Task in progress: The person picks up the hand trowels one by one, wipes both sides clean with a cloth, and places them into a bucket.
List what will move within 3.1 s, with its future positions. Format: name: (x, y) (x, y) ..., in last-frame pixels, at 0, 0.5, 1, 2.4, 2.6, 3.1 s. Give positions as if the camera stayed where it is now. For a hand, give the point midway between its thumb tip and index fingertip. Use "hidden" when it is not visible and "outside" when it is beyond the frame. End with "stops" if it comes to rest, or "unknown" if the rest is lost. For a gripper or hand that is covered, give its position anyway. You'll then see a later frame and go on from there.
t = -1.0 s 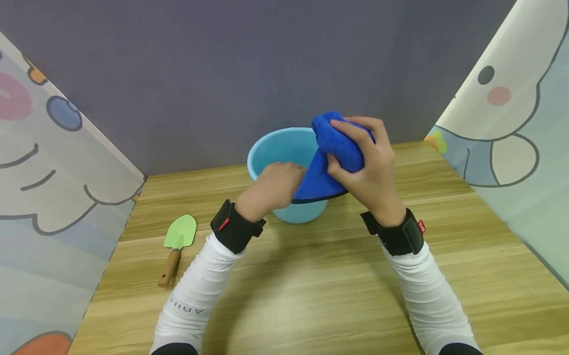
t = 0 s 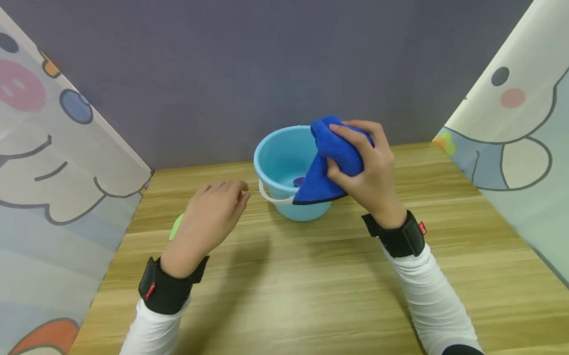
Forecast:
green trowel with wooden handle: (179, 232) (179, 232) (182, 240) (185, 211) (189, 200) hidden
left hand: (242, 198) (165, 244) (172, 256) (174, 227) (177, 213) unknown

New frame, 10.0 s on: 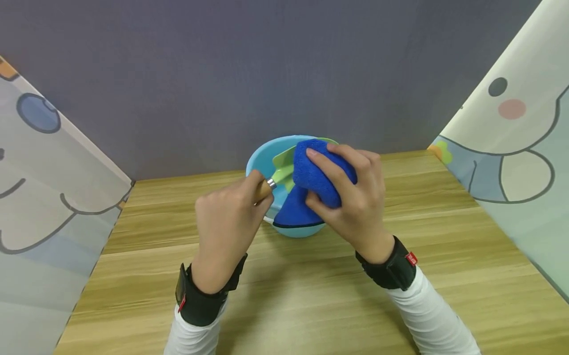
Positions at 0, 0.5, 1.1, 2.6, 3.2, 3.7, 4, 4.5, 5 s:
green trowel with wooden handle: (280, 177) (278, 176) (278, 176) (274, 174) (273, 174) (261, 169) (255, 162) (258, 161) (264, 167)
blue cloth: (317, 179) (322, 178) (331, 176) (341, 169) stops
left hand: (250, 196) (248, 197) (244, 197) (240, 197) (243, 194) (242, 190) (244, 186) (248, 176) (254, 180)
right hand: (313, 170) (318, 167) (327, 164) (339, 155) (340, 153) (343, 150) unknown

